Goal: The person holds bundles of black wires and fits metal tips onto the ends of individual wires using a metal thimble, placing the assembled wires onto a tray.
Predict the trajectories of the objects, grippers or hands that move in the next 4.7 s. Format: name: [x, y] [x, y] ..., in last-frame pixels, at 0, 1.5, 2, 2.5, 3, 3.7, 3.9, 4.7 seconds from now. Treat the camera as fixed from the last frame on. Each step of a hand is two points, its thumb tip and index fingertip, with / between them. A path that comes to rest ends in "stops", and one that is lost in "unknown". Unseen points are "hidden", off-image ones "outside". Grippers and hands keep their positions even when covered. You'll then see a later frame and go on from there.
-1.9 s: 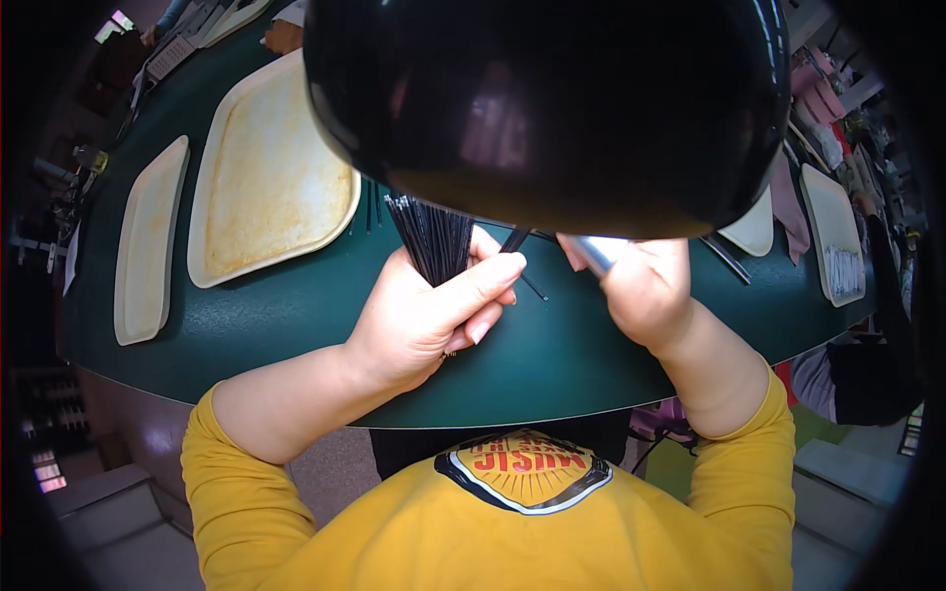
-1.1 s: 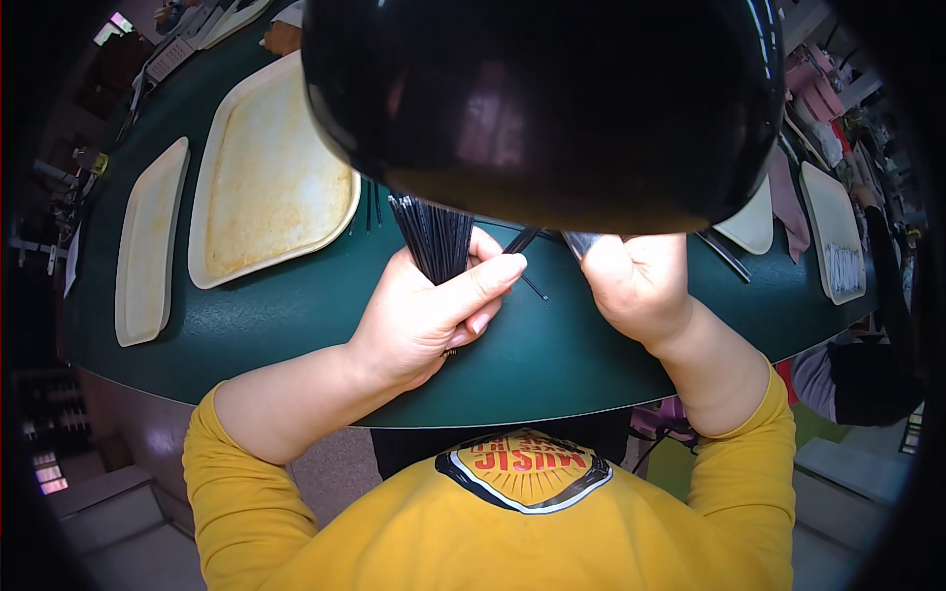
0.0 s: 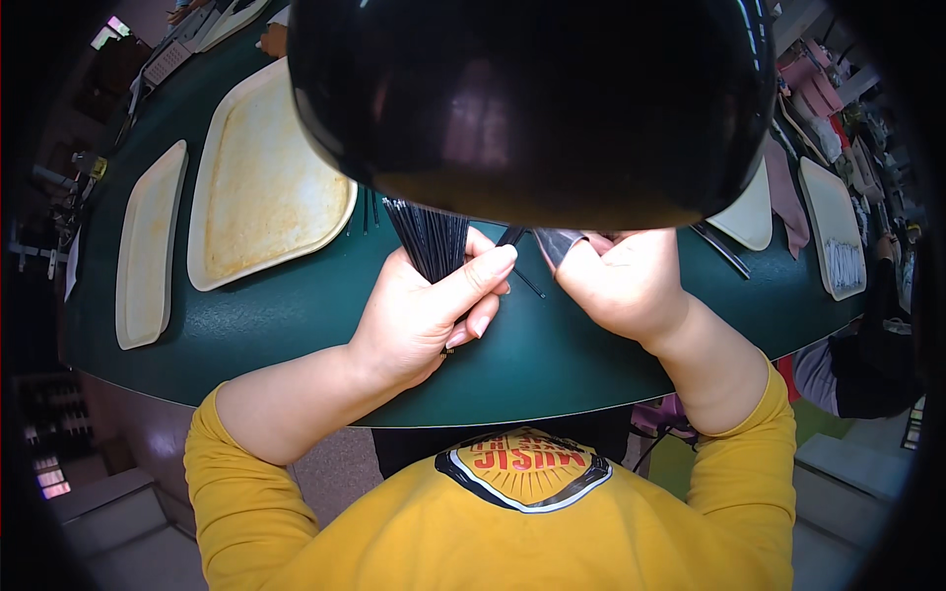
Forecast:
right hand: [569, 233]/[540, 179] [560, 222]/[539, 166] [574, 213]/[548, 162] [574, 209]/[547, 164] [574, 200]/[549, 161] [565, 221]/[540, 165] [573, 216]/[546, 168] [675, 157]/[609, 152]

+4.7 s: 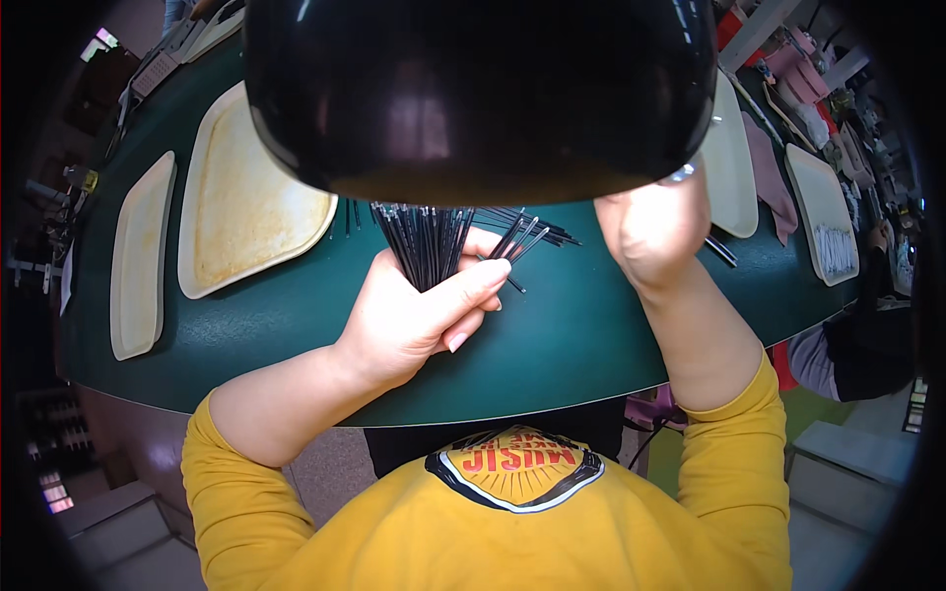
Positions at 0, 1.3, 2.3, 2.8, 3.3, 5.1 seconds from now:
bundle of black metal-tipped wires: [427, 254] [413, 250] [419, 261] [431, 267] [403, 255] [408, 239]
left hand: [497, 267]/[509, 260] [480, 266]/[481, 290] [481, 264]/[494, 272] [481, 276]/[504, 308] [464, 264]/[475, 281] [463, 241]/[473, 257]
right hand: [647, 139]/[578, 137] [545, 194]/[508, 180] [506, 213]/[483, 235] [502, 212]/[488, 226] [552, 176]/[522, 191] [539, 202]/[511, 163]

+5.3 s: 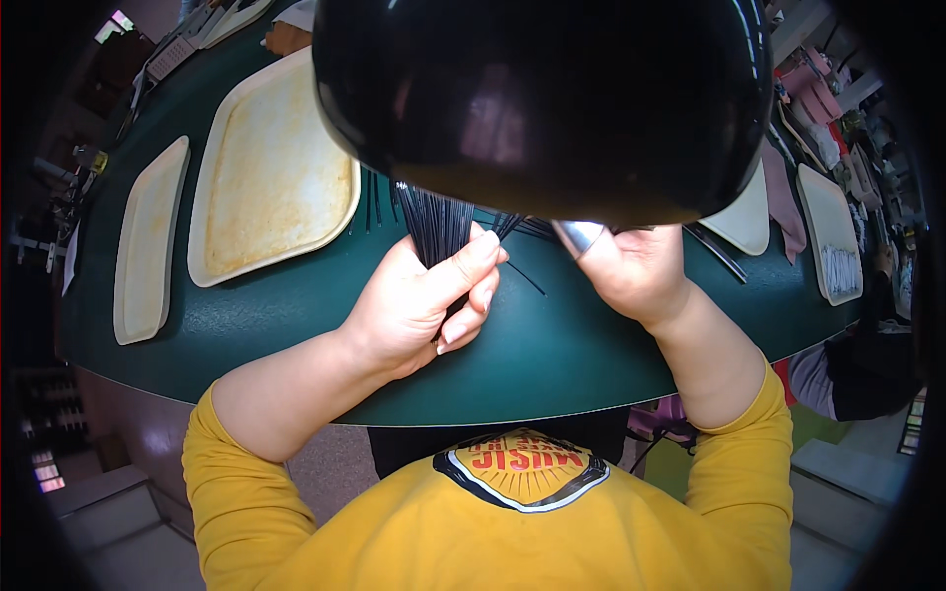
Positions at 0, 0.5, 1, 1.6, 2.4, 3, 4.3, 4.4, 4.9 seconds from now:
bundle of black metal-tipped wires: [439, 238] [434, 240] [436, 239] [448, 244] [462, 260] [437, 250] stops
second bundle of black wires: hidden hidden [627, 230] [588, 233] [584, 259] hidden hidden hidden hidden
left hand: [482, 235]/[503, 262] [485, 241]/[494, 259] [488, 257]/[490, 277] [494, 247]/[510, 273] [501, 261]/[528, 288] [500, 256]/[505, 278] [501, 253]/[496, 284] stops
right hand: [570, 217]/[547, 173] [573, 212]/[547, 171] [560, 226]/[534, 177] [528, 251]/[526, 232] [557, 188]/[546, 216] [568, 212]/[533, 187] [571, 213]/[545, 176] [569, 215]/[540, 179] [569, 224]/[541, 188]

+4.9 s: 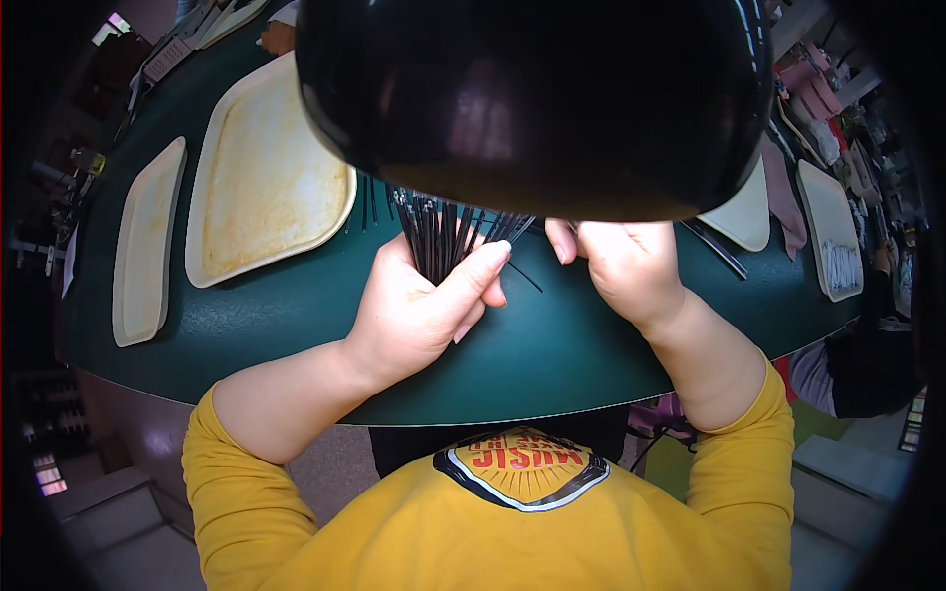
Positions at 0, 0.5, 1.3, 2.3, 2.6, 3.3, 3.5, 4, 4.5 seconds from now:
bundle of black metal-tipped wires: [439, 248] [443, 249] [460, 255] [419, 247] [435, 236] [430, 239] [432, 242] [465, 254] [439, 243]
second bundle of black wires: hidden hidden [604, 224] hidden hidden [594, 236] [587, 238] [573, 296] [573, 280]
left hand: [497, 251]/[490, 289] [505, 250]/[499, 282] [517, 257]/[509, 298] [487, 255]/[498, 267] [475, 236]/[496, 262] [489, 242]/[494, 284] [485, 244]/[499, 274] [505, 262]/[529, 297] [489, 249]/[500, 279]
right hand: [566, 220]/[536, 184] [565, 220]/[542, 175] [554, 214]/[528, 181] [567, 171]/[539, 190] [533, 245]/[508, 220] [576, 192]/[530, 187] [581, 184]/[520, 192] [544, 202]/[532, 225] [545, 220]/[516, 212]

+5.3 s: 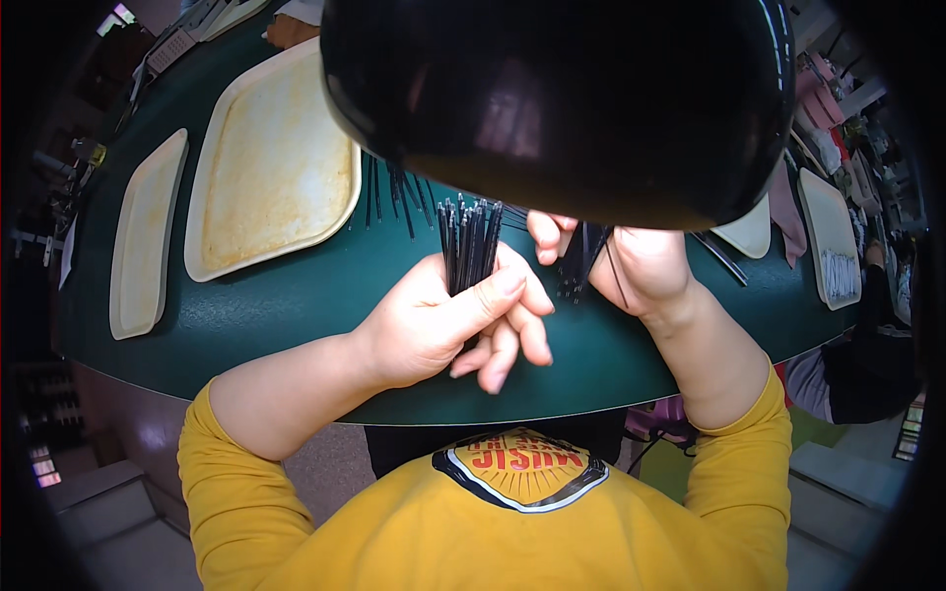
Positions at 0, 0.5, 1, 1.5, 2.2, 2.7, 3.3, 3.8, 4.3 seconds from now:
bundle of black metal-tipped wires: [469, 257] [451, 242] [434, 230] [433, 238] [428, 237] [440, 235] stops
second bundle of black wires: [582, 256] [602, 235] [634, 227] hidden hidden [587, 288] [598, 239] hidden hidden
left hand: [510, 264]/[537, 302] [507, 253]/[511, 282] [484, 232]/[499, 261] [492, 239]/[491, 263] [483, 231]/[484, 259] [489, 235]/[490, 271] [502, 247]/[507, 274] [496, 248]/[503, 279] [499, 243]/[501, 265]
right hand: [581, 178]/[548, 208] [568, 206]/[550, 191] [573, 215]/[543, 179] [574, 209]/[539, 176] [570, 219]/[547, 177] [562, 211]/[525, 183] [582, 188]/[550, 197] [556, 223]/[531, 192] [565, 223]/[548, 192]

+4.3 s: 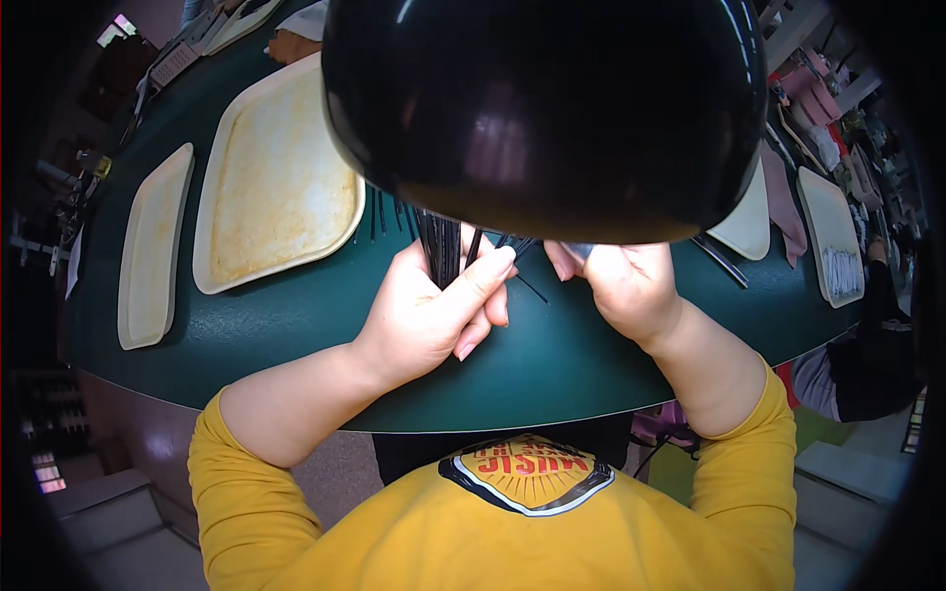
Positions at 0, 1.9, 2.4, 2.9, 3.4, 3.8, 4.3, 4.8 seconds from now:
left hand: [499, 257]/[502, 278] [502, 267]/[493, 274] [498, 268]/[490, 283] [501, 264]/[495, 296] [498, 265]/[507, 294] [502, 263]/[512, 291] [508, 276]/[502, 289] [501, 274]/[486, 274]
right hand: [563, 235]/[546, 206] [563, 230]/[546, 219] [574, 210]/[562, 227] [564, 224]/[561, 221] [574, 201]/[543, 230] [543, 228]/[524, 239] [570, 222]/[551, 218] [561, 214]/[550, 215]

